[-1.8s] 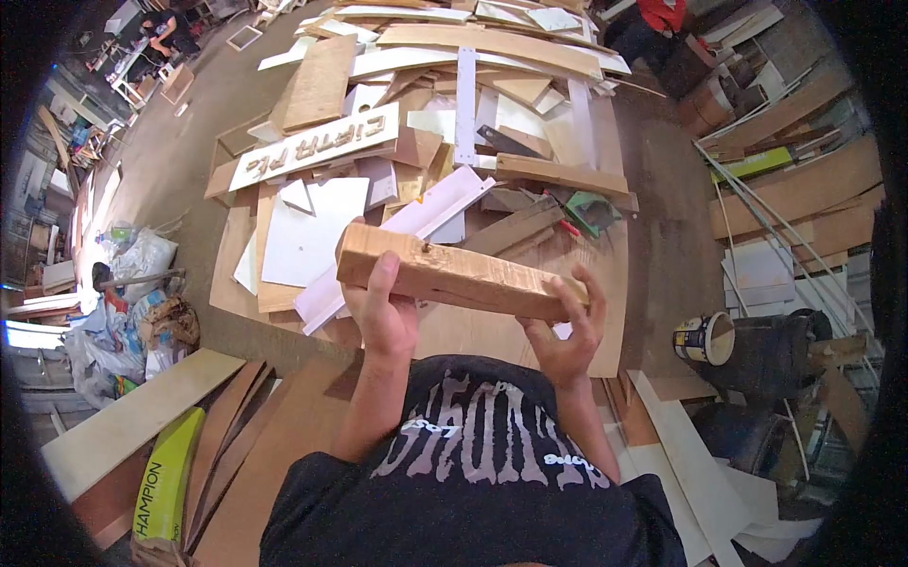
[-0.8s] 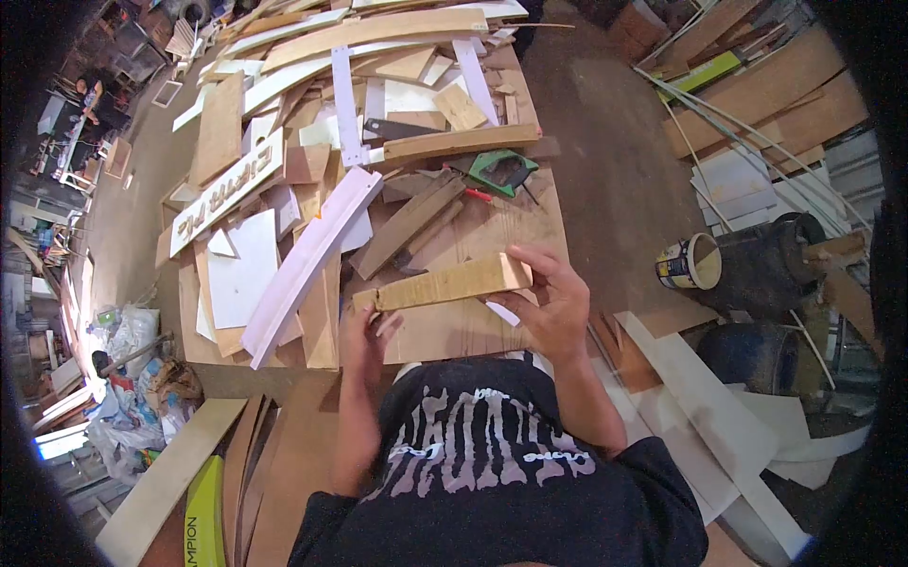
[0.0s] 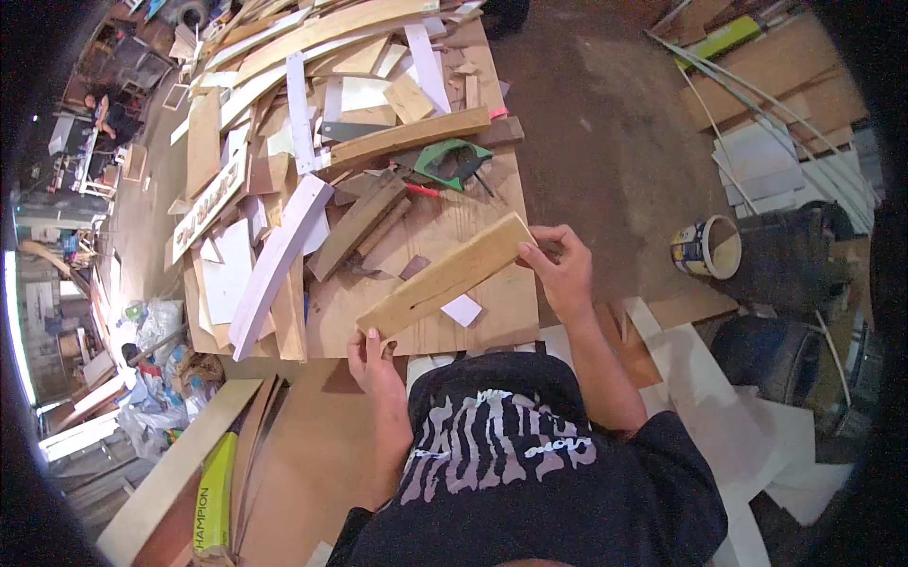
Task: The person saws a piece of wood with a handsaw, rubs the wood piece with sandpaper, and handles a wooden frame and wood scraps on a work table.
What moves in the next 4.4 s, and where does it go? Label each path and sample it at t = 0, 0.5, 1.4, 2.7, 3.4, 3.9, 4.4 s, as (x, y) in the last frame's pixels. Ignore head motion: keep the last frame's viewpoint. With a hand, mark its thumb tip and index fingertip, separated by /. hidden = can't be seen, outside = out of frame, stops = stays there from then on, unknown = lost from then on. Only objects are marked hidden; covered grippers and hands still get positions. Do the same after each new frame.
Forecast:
short wooden block: (444, 278) (454, 277) (506, 259) (442, 221) stops
white wooden frame: (363, 91) (363, 91) (363, 91) (363, 91) (353, 79) (310, 77) (352, 136)
left hand: (367, 331)/(367, 325) (388, 306)/(381, 295) (472, 316)/(448, 308) (480, 114)/(471, 117) (474, 147)/(457, 162) (448, 165)/(439, 171) (320, 281)/(313, 292)
right hand: (522, 247)/(530, 237) (532, 264)/(546, 242) (559, 243)/(549, 218) (418, 62)/(424, 69) (408, 36)/(401, 45) (409, 23)/(395, 35) (434, 4)/(423, 33)

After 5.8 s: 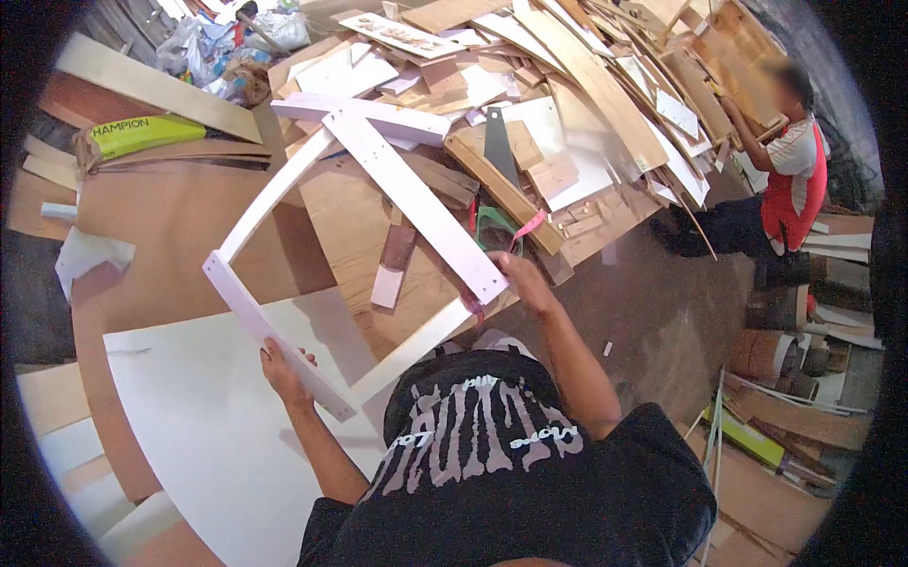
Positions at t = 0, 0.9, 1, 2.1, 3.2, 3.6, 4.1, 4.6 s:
white wooden frame: (355, 262) (291, 225) (296, 226) (343, 210) (456, 204) (450, 210) (413, 224) (425, 246)
pink measuring tape: (522, 234) (465, 260) (472, 263) (518, 189) (541, 206) stops
small metal nail: hidden hidden hidden hidden hidden hidden (591, 146) (564, 156)
left hand: (266, 339)/(277, 339) (229, 336)/(252, 331) (230, 337)/(253, 332) (249, 309)/(272, 305) (403, 269)/(410, 269) (412, 282)/(431, 282) (364, 313)/(385, 311) (338, 323)/(370, 330)
right hand: (504, 251)/(485, 255) (576, 201)/(577, 193) (558, 202)/(562, 191) (649, 162)/(640, 146) (579, 212)/(576, 209) (577, 204)/(581, 204) (602, 151)/(600, 144) (574, 159)/(571, 149)

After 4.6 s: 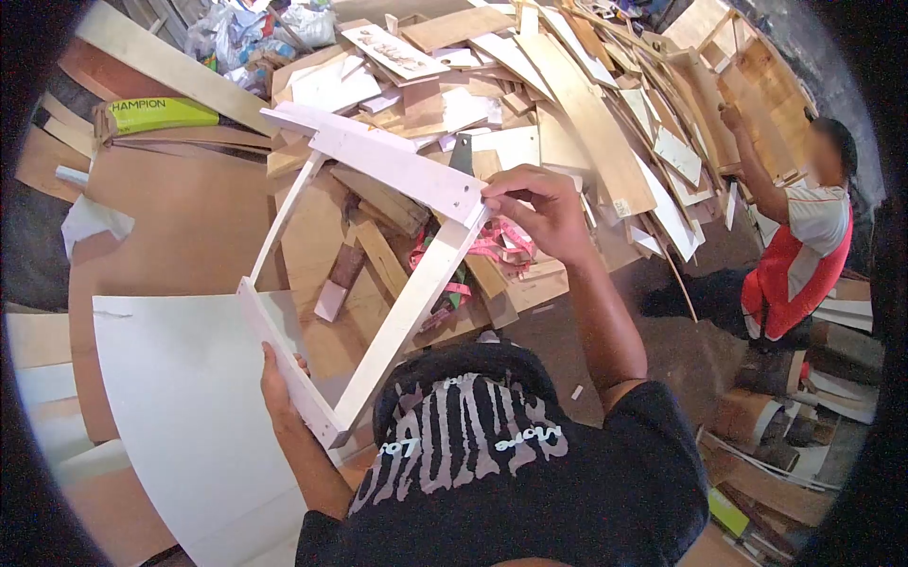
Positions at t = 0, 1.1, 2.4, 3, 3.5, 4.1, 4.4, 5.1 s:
white wooden frame: (362, 276) (315, 266) (340, 284) (418, 306) (357, 314) (322, 288) (312, 253) (285, 241)
small metal nail: (481, 200) (402, 196) (454, 203) hidden hidden hidden hidden hidden
left hand: (258, 341)/(291, 353) (209, 314)/(231, 327) (236, 336)/(263, 349) (298, 374)/(321, 384) (252, 353)/(278, 346) (242, 312)/(250, 306) (235, 304)/(233, 289) (215, 316)/(212, 296)
right hand: (494, 204)/(489, 192) (404, 205)/(404, 182) (463, 212)/(459, 195) (572, 162)/(560, 151) (527, 175)/(521, 164) (514, 285)/(515, 276) (511, 293)/(515, 284) (474, 274)/(467, 272)

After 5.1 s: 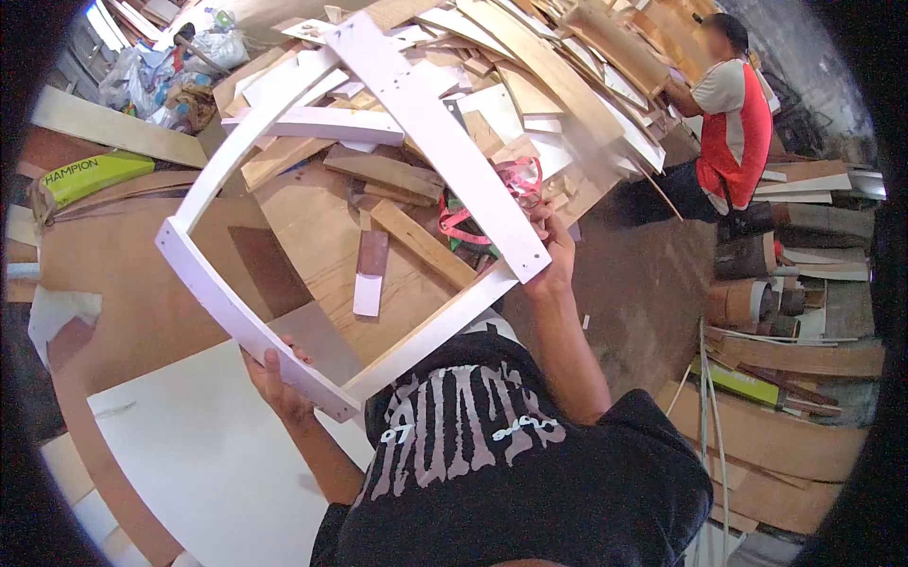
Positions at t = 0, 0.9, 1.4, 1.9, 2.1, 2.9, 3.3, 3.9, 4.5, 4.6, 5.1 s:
white wooden frame: (355, 224) (363, 214) (373, 222) (295, 266) (285, 272) (392, 234) (423, 215) (434, 199) (434, 205) (432, 203) (387, 226)
left hand: (277, 347)/(255, 329) (350, 334)/(312, 331) (360, 324)/(324, 324) (253, 363)/(244, 355) (234, 363)/(229, 353) (309, 265)/(303, 256) (341, 247)/(338, 245) (406, 279)/(372, 270) (474, 298)/(454, 286) (471, 295)/(447, 287) (397, 308)/(383, 283)
right hand: (554, 206)/(548, 205) (527, 174)/(518, 171) (523, 174)/(514, 171) (463, 225)/(459, 218) (456, 256)/(452, 250) (535, 260)/(533, 254) (542, 233)/(537, 229) (531, 223)/(528, 224) (536, 212)/(528, 213) (535, 206)/(526, 207) (495, 235)/(487, 232)

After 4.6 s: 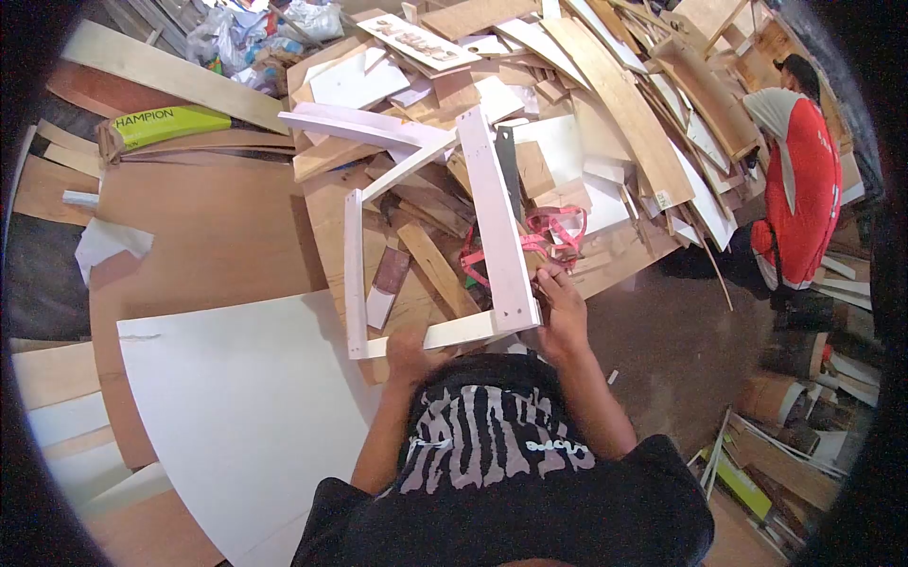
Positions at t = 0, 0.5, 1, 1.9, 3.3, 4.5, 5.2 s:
white wooden frame: (437, 244) (372, 264) (329, 285) (375, 272) (330, 271) (321, 274) (321, 272)
small metal nail: hidden hidden hidden (470, 291) (415, 276) (403, 285) (407, 275)
left hand: (457, 343)/(436, 328) (369, 340)/(358, 316) (386, 349)/(380, 309) (441, 317)/(423, 272) (415, 323)/(398, 275) (411, 308)/(390, 257) (416, 302)/(394, 252)
right hand: (543, 272)/(535, 270) (477, 299)/(473, 293) (439, 323)/(437, 316) (484, 287)/(485, 280) (413, 258)/(420, 251) (399, 276)/(408, 262) (415, 275)/(416, 259)

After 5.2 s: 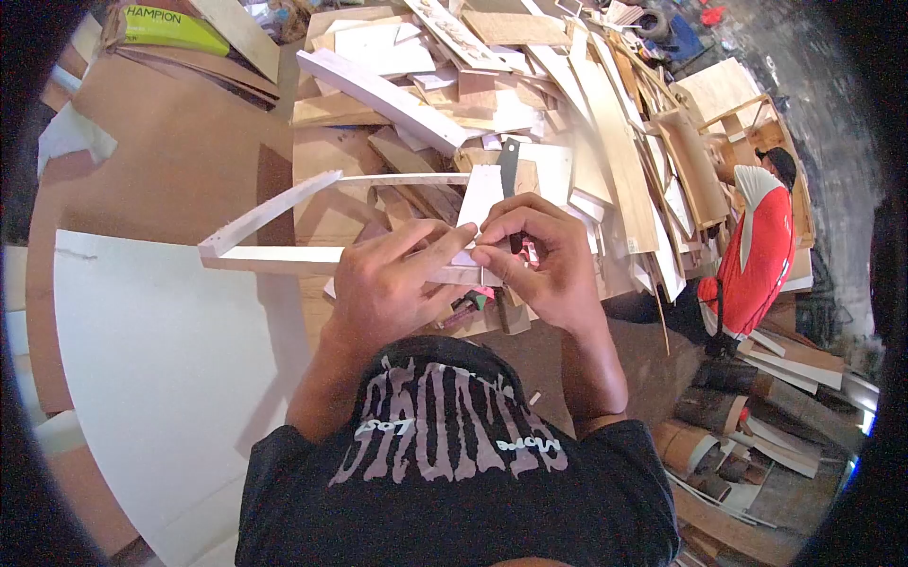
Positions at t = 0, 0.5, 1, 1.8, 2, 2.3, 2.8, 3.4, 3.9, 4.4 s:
white wooden frame: (369, 227) (363, 226) (375, 235) (460, 274) (465, 273) (445, 270) (443, 276) (476, 296) (503, 304) (456, 301)
small metal nail: (472, 254) (484, 255) (519, 297) (554, 309) (564, 308) (564, 296) (563, 332) (568, 351) (573, 343) (548, 333)
left hand: (464, 283)/(468, 228) (451, 291)/(461, 236) (447, 310)/(460, 261) (503, 323)/(514, 281) (512, 316)/(519, 275) (508, 317)/(496, 270) (512, 352)/(491, 312) (521, 374)/(510, 335) (534, 375)/(523, 341) (528, 373)/(522, 342)
right hand: (481, 256)/(487, 241) (498, 242)/(497, 238) (543, 288)/(536, 285) (572, 302)/(569, 298) (581, 301)/(574, 295) (584, 289)/(577, 285) (587, 328)/(580, 323) (583, 343)/(577, 342) (583, 334)/(578, 332) (554, 316)/(546, 320)

